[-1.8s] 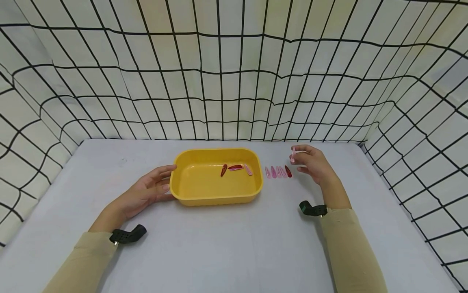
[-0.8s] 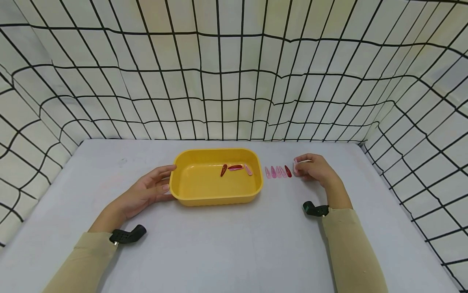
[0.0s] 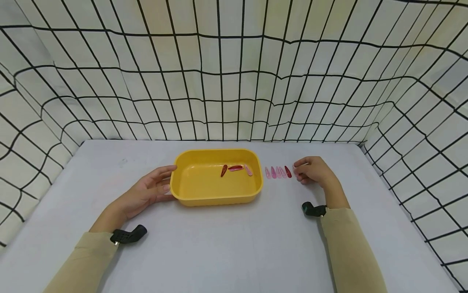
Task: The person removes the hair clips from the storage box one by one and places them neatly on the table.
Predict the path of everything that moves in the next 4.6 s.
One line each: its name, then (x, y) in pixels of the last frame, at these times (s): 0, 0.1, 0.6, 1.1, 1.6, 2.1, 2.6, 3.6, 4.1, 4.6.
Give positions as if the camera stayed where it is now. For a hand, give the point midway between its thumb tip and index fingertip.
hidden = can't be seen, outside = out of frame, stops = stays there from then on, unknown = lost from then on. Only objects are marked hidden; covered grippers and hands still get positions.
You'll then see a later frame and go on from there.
right hand: (285, 168) (285, 168) (282, 161) (268, 154) (249, 157) (231, 155) (218, 158) (212, 173) (210, 168) (212, 158)

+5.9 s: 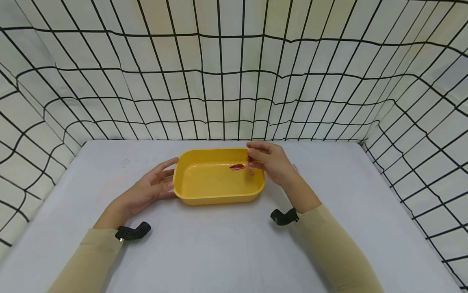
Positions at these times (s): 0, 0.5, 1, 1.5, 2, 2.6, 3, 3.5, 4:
dark red hair clip: (249, 155) (262, 156) (268, 157) (275, 155) (277, 155) (283, 155) (287, 156) (294, 156) (299, 157)
right hand: (239, 148) (255, 151) (260, 151) (266, 148) (268, 148) (273, 148) (278, 149) (284, 150) (291, 151)

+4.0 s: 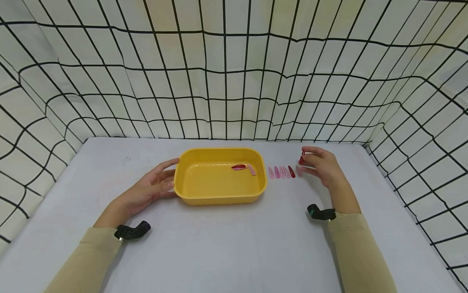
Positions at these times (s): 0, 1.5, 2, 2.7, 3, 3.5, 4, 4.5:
dark red hair clip: (302, 158) (304, 170) stops
right hand: (293, 152) (295, 165) (294, 163) (276, 159) (264, 161) (242, 159) (231, 171) (227, 170)

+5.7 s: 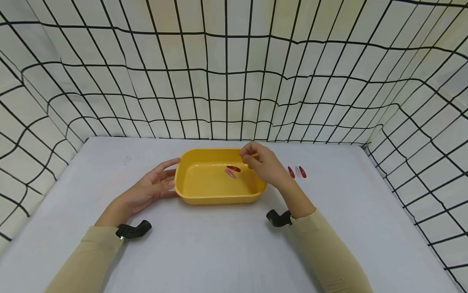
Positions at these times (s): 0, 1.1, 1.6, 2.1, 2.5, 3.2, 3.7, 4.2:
light pink hair clip: (244, 156) (265, 157) (273, 154) (281, 153) (289, 152) (305, 155) (309, 162) (309, 167)
right hand: (233, 156) (255, 151) (263, 149) (271, 147) (281, 145) (296, 148) (301, 155) (300, 162)

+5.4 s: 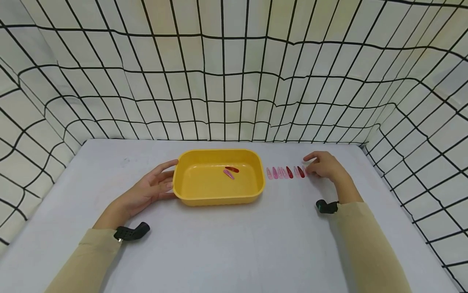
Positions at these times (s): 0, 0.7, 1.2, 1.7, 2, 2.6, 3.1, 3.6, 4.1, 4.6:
bright pink hair clip: (229, 174) (229, 174) (229, 174) (228, 173) hidden hidden hidden (223, 167) (228, 167) (231, 163)
right hand: (295, 164) (262, 154) (228, 158) (217, 166) (215, 168) (211, 174) (208, 169) (213, 165) (220, 162) (220, 160)

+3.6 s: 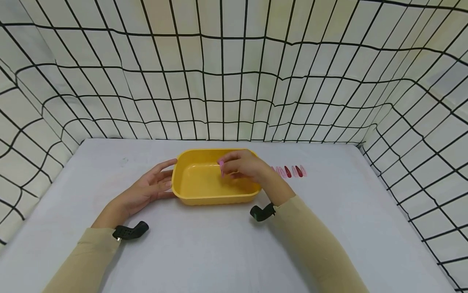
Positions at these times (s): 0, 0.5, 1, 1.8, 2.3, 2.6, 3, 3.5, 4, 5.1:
bright pink hair clip: (222, 166) (226, 166) (230, 163) (234, 155) (259, 148) (277, 151) (291, 153) (304, 156) (307, 157) (314, 166)
right hand: (211, 165) (218, 161) (219, 159) (223, 155) (250, 151) (266, 153) (281, 156) (292, 157) (296, 157) (304, 160)

